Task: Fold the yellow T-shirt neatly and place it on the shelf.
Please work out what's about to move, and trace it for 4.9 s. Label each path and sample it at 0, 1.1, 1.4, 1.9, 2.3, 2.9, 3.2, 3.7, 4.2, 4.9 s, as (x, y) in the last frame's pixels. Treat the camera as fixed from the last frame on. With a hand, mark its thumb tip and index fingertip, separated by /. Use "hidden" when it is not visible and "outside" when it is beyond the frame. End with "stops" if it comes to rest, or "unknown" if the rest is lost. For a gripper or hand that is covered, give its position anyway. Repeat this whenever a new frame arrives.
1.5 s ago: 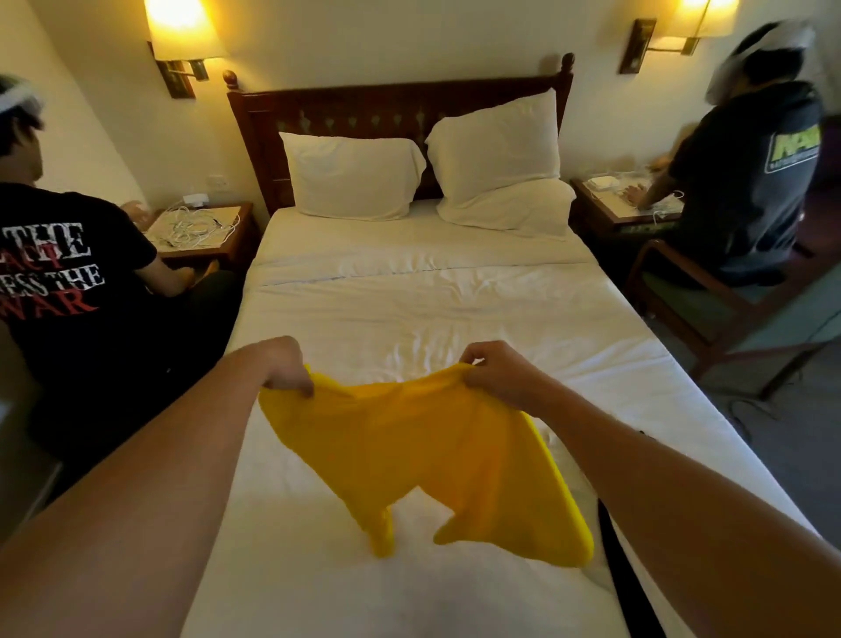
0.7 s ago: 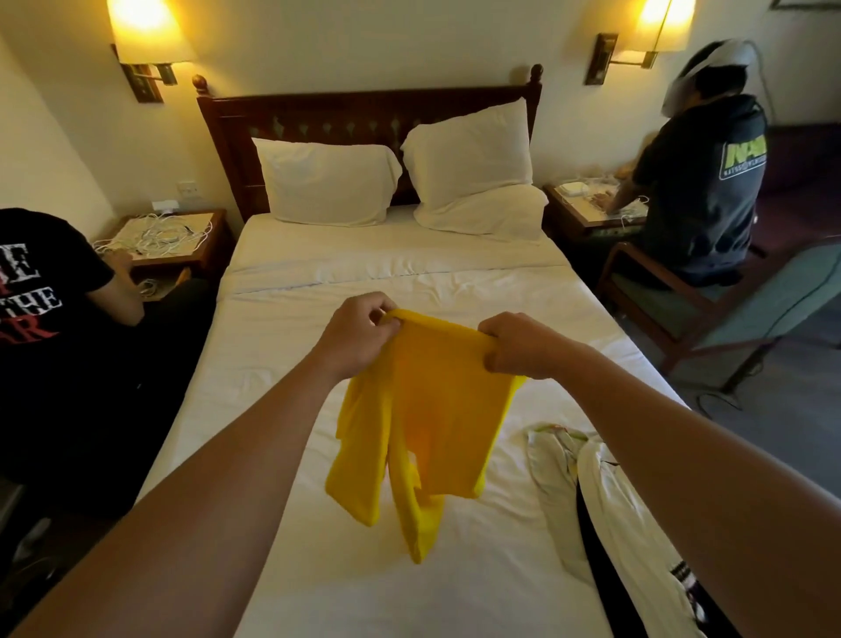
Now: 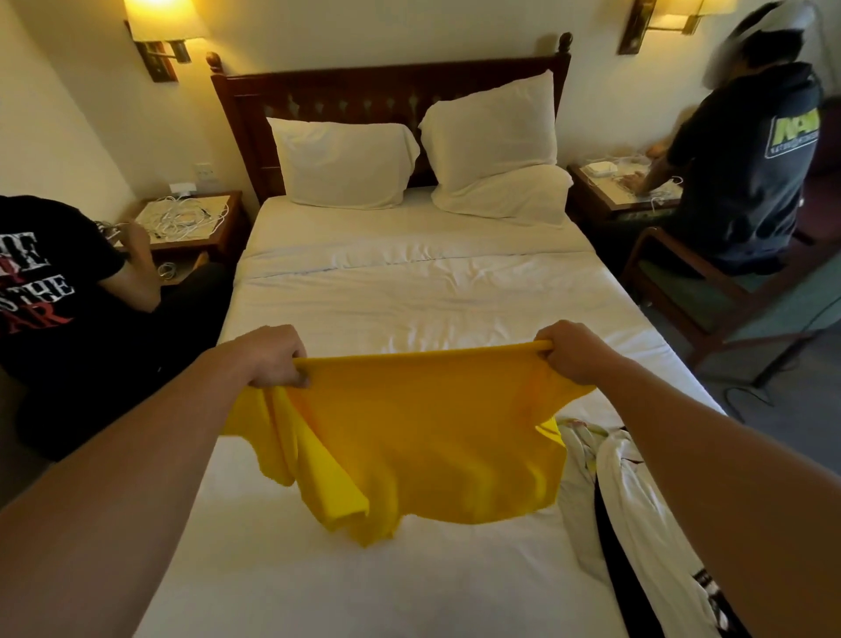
yellow T-shirt: (414, 434) (369, 350) (373, 475) (375, 497) (380, 501) (375, 505) (364, 514) (360, 522) (357, 531) (364, 523)
left hand: (310, 383)/(287, 386) (259, 380)/(243, 393) (302, 597)/(308, 586) (420, 631)/(423, 609) outside/(440, 622) outside outside outside outside outside
right hand: (560, 356)/(544, 364) (496, 381)/(498, 378) (514, 545)/(512, 538) (544, 594)/(543, 584) (553, 604)/(552, 598) outside outside outside outside outside

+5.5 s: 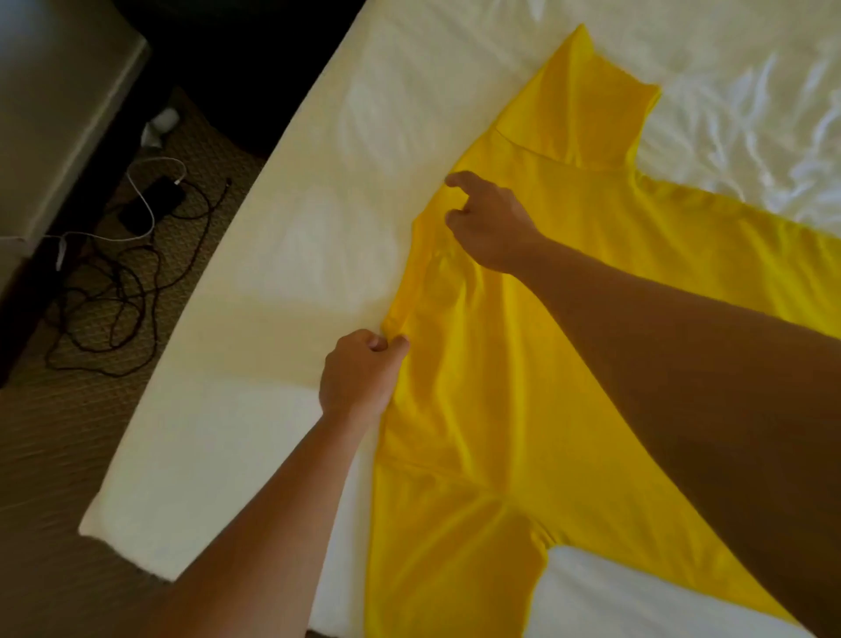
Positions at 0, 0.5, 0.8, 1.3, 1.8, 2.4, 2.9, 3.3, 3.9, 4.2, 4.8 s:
yellow T-shirt: (578, 375) (540, 358) (589, 322) (630, 350) (646, 366) (661, 340) (642, 301) (635, 290) (662, 292) (668, 302) (641, 306)
left hand: (399, 336)/(388, 360) (370, 332)/(368, 349) (384, 338)/(369, 337) (568, 550)/(558, 500) (525, 569)/(549, 548) (544, 471)/(571, 481) (574, 350)/(598, 356) (580, 321)/(596, 324) (708, 418)/(688, 361) (702, 424)/(680, 359) (547, 478)/(528, 429)
right hand: (455, 212)/(448, 177) (424, 205)/(411, 190) (447, 236)/(442, 209) (681, 571)/(688, 525) outside outside outside outside (777, 423)/(777, 388) (823, 459)/outside (658, 428)/(666, 378)

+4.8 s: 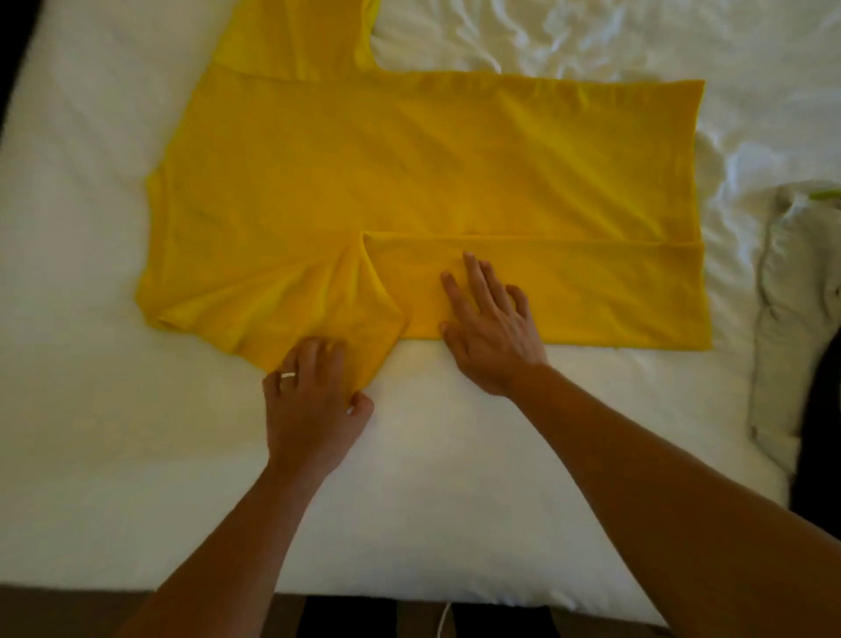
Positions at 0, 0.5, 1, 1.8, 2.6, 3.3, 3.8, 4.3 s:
yellow T-shirt: (414, 210) (407, 199) (408, 205) (373, 197) (379, 191) (383, 205) (382, 200) (394, 203)
left hand: (351, 400)/(332, 360) (244, 134)/(236, 105) (218, 232)/(203, 233) (182, 272)/(162, 293) (240, 281)/(209, 235) (241, 281)/(208, 233) (197, 296)/(202, 263) (209, 317)/(210, 310)
right hand: (446, 324)/(450, 275) (420, 292)/(433, 253) (302, 198)/(327, 184) (247, 201)/(257, 156) (268, 175)/(282, 142) (279, 130)/(271, 111) (377, 324)/(375, 311) (385, 336)/(388, 332)

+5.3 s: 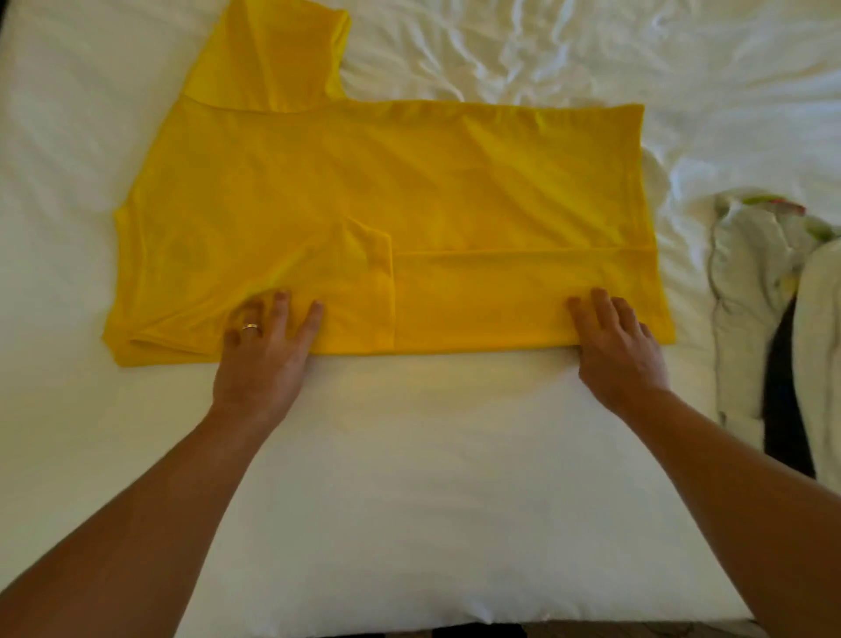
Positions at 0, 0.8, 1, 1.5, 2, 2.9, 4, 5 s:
yellow T-shirt: (381, 224) (394, 339) (395, 341) (399, 333) (404, 339) (397, 389) (397, 385) (388, 383)
left hand: (283, 368)/(303, 311) (269, 505)/(303, 437) (327, 435)/(303, 425) (355, 254)/(354, 221) (342, 238)/(339, 228) (355, 404)/(343, 404) (477, 383)/(449, 325) (213, 395)/(186, 362)
right hand: (596, 355)/(580, 323) (625, 467)/(606, 420) (604, 407)/(606, 397) (600, 235)/(591, 224) (633, 229)/(621, 222) (655, 404)/(650, 403) (554, 364)/(562, 319) (347, 266)/(365, 257)

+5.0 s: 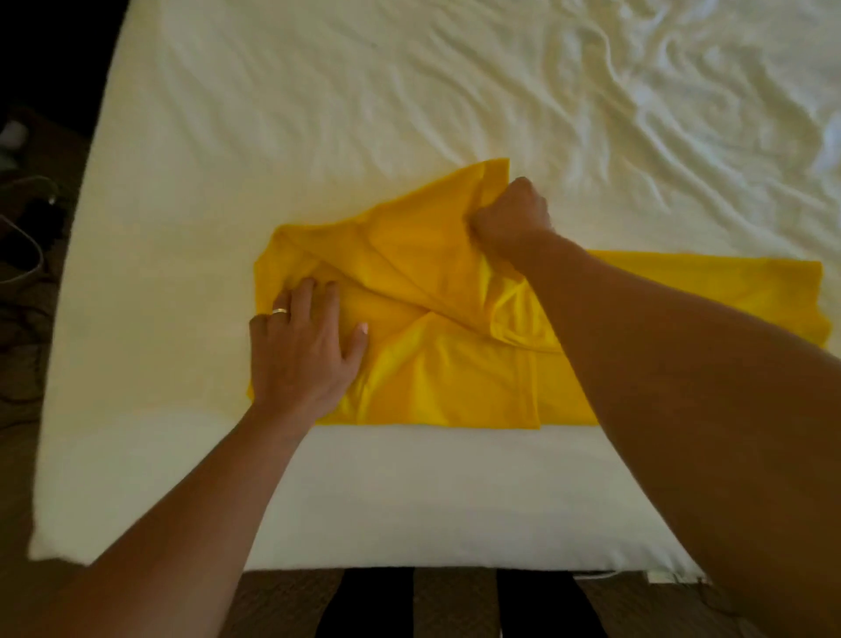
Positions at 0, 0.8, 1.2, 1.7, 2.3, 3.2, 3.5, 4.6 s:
yellow T-shirt: (526, 329) (523, 340) (525, 345) (530, 347) (520, 339) (532, 335) (533, 337) (515, 340)
left hand: (357, 328)/(324, 296) (353, 399)/(354, 393) (326, 451)/(320, 472) (335, 305)/(325, 270) (345, 303)/(325, 276) (325, 230)/(312, 240) (317, 247)/(311, 238) (739, 453)/(727, 410)
right hand: (485, 210)/(499, 203) (460, 400)/(475, 405) (469, 430)/(493, 454) (335, 452)/(348, 440) (420, 381)/(426, 398) (505, 253)/(501, 259) (502, 244)/(511, 247) (784, 289)/(762, 271)

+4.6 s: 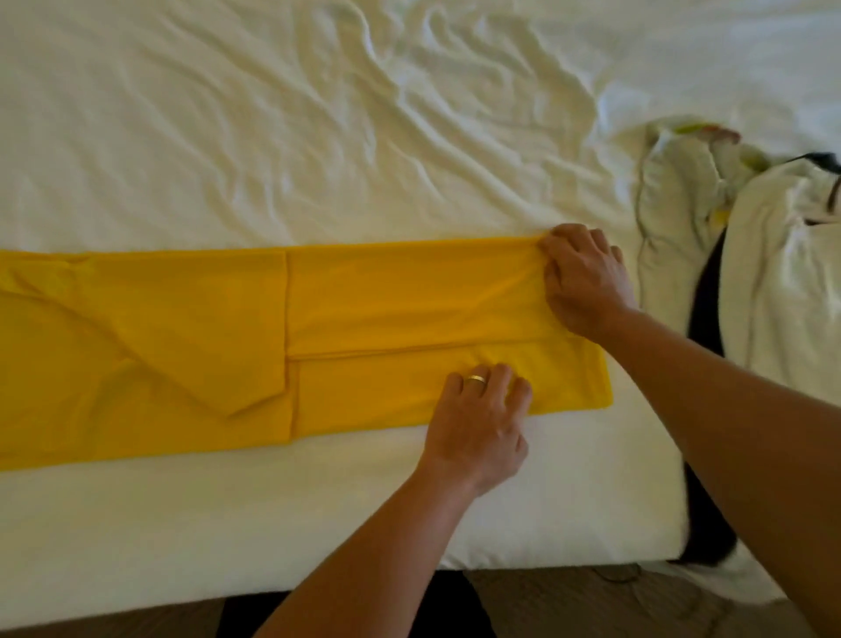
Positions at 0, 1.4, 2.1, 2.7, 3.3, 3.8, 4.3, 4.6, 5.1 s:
yellow T-shirt: (289, 345) (117, 362) (40, 364) (117, 352) (117, 352) (99, 360) outside (130, 405) (120, 452)
left hand: (511, 439)/(508, 396) (134, 432)/(126, 454) outside (65, 317)/(36, 262) (91, 372)/(70, 319) (28, 285)/(10, 280) outside outside/(30, 517) (54, 377)/(57, 346)
right hand: (549, 267)/(543, 249) (156, 247)/(164, 246) outside (215, 319)/(256, 263) (208, 379)/(232, 320) (234, 275)/(235, 287) (130, 227)/(148, 229) (298, 489)/(284, 463) (214, 369)/(233, 352)

